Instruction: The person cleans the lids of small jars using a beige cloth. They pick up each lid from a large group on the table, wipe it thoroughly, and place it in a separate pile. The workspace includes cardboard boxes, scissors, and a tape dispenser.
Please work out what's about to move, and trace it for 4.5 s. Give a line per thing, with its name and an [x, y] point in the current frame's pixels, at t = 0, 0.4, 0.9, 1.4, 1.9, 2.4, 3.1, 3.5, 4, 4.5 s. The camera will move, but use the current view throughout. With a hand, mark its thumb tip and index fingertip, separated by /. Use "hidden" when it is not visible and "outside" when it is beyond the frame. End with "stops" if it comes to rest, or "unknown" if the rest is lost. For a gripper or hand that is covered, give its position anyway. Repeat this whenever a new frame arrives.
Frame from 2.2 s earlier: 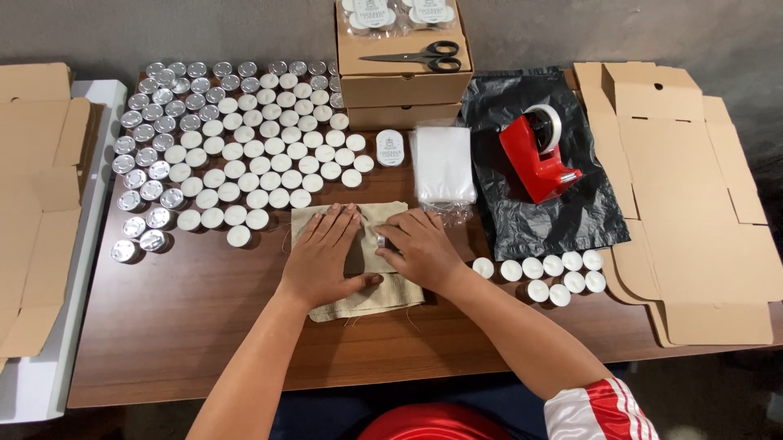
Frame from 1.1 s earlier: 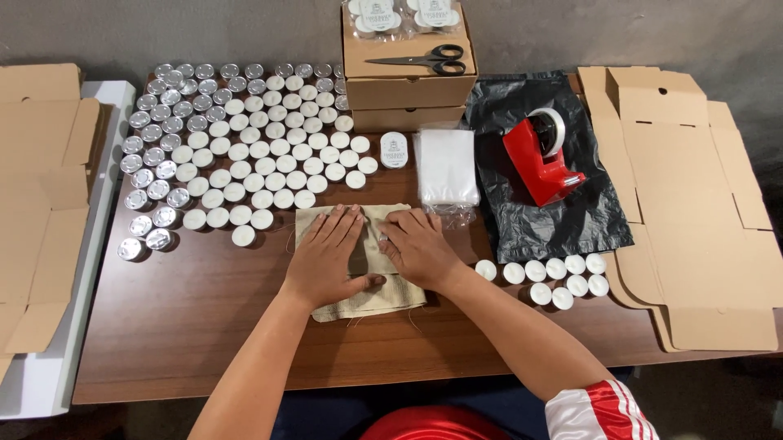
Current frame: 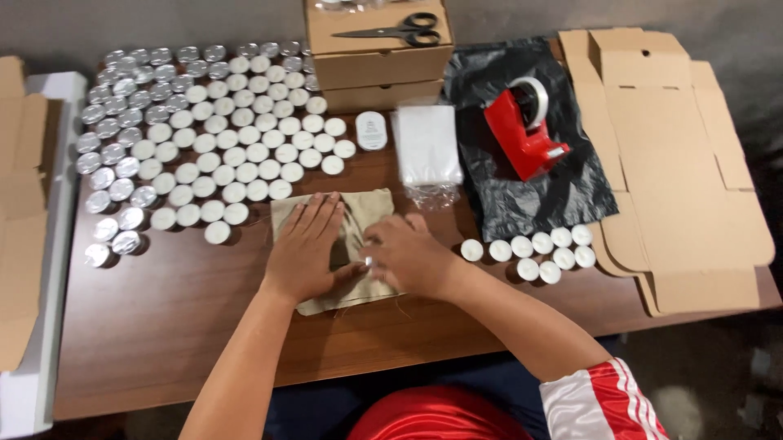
white tealight candle in metal cup: [369, 262] [473, 283] [477, 277] [480, 271] stops
white tealight candle in metal cup: [217, 232] [217, 232] [217, 232] [217, 232] [217, 232] [217, 232] [217, 232] [217, 232] [219, 232] [304, 238]
left hand: [367, 274]/[342, 207] [365, 269]/[341, 207] [367, 270]/[341, 207] [366, 268]/[342, 207] [367, 269]/[342, 207] [366, 268]/[341, 205] [366, 270]/[341, 209] [294, 229]/[295, 217] [227, 235]/[206, 229] [323, 235]/[314, 221]
right hand: [365, 278]/[361, 252] [460, 290]/[472, 270] [448, 310]/[470, 259] [444, 304]/[480, 251] [445, 303]/[475, 250] [494, 304]/[533, 264] [429, 310]/[434, 260] [352, 265]/[350, 236] [357, 269]/[351, 237] [359, 268]/[357, 239]

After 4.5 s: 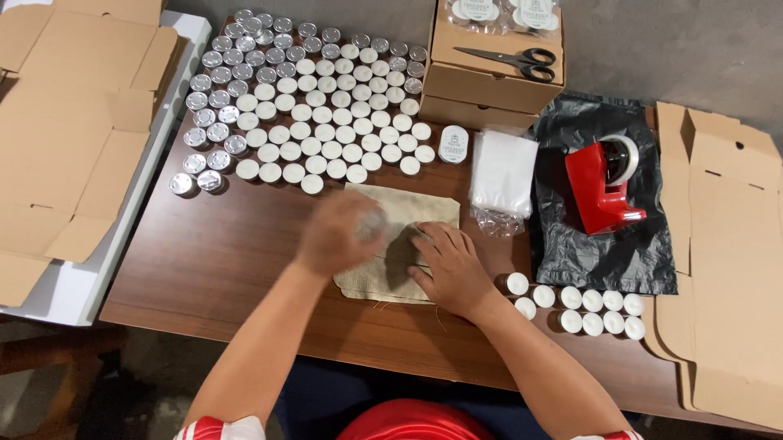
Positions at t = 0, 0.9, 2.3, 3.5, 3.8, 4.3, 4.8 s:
white tealight candle in metal cup: [369, 225] [424, 228] [404, 256] [407, 252] [410, 250] [420, 235] [404, 258]
left hand: [387, 228]/[384, 212] [412, 287]/[405, 208] [406, 291]/[404, 209] stops
right hand: [409, 268]/[415, 241] [420, 238]/[424, 219] [405, 268]/[403, 247] [400, 263]/[405, 242] [406, 262]/[409, 238] [422, 248]/[425, 228] [403, 269]/[404, 250]

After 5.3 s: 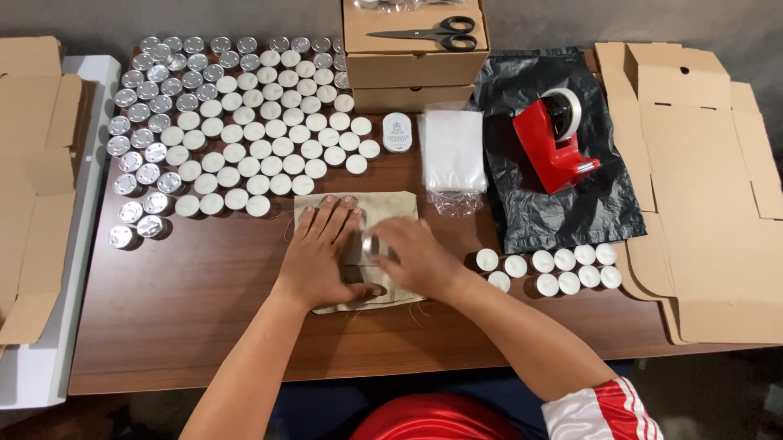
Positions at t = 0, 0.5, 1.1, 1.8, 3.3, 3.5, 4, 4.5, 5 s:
white tealight candle in metal cup: [369, 246] [373, 254] [374, 238] [377, 245] [378, 252] [376, 245] [382, 239] [379, 256] [377, 261]
right hand: [368, 260]/[364, 239] [371, 262]/[373, 241] [370, 249]/[375, 227] [372, 260]/[377, 234] [369, 259]/[377, 243] [367, 244]/[374, 234] [373, 242]/[378, 228] [371, 265]/[378, 250] [367, 271]/[379, 256]

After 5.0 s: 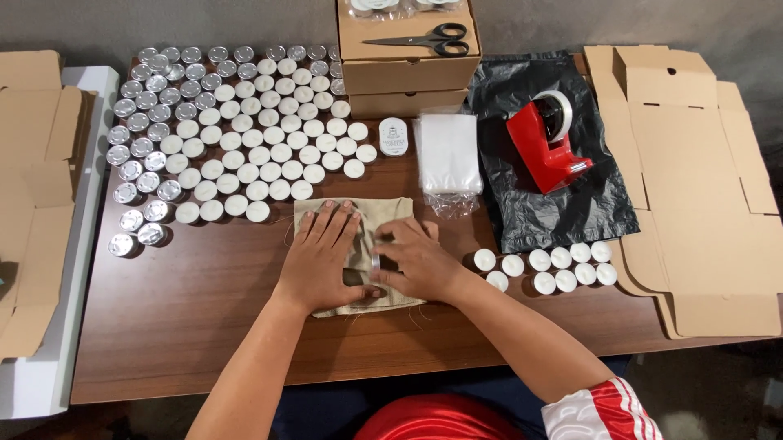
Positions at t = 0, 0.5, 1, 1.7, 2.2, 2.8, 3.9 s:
white tealight candle in metal cup: [376, 263] [371, 243] [374, 245] [373, 241] [380, 250] [410, 309] [516, 284]
right hand: [366, 273]/[378, 258] [366, 256]/[372, 234] [368, 242]/[372, 233] [365, 247]/[377, 234] [372, 246]/[378, 238] [400, 331]/[394, 294] [501, 292]/[514, 279]

